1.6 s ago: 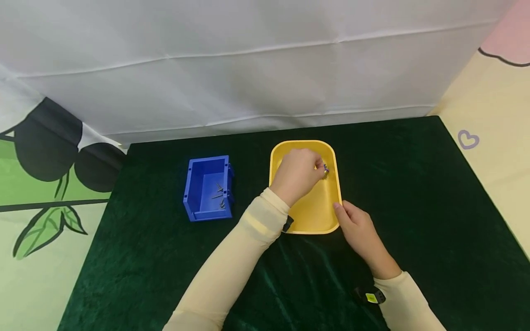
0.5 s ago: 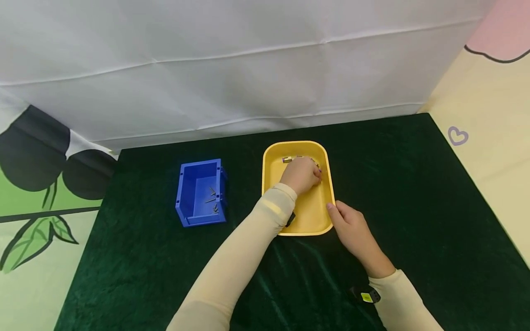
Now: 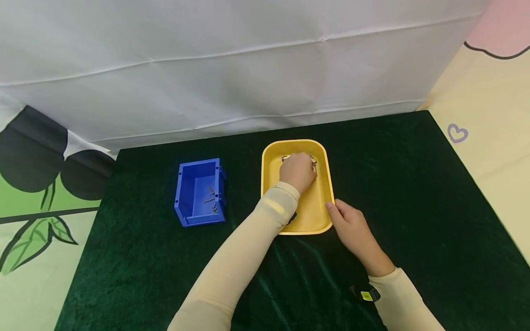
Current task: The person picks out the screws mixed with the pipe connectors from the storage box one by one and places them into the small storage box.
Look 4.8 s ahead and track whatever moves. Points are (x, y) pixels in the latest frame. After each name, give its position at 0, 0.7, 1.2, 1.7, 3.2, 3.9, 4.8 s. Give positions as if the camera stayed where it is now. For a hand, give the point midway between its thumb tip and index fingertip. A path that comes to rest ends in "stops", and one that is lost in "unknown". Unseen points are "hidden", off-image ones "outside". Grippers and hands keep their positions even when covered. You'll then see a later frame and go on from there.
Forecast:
small silver screw: hidden hidden hidden (288, 166) (206, 170) hidden hidden
left hand: (302, 172) (292, 167) (282, 164) (274, 168) (196, 175) (238, 163) unknown

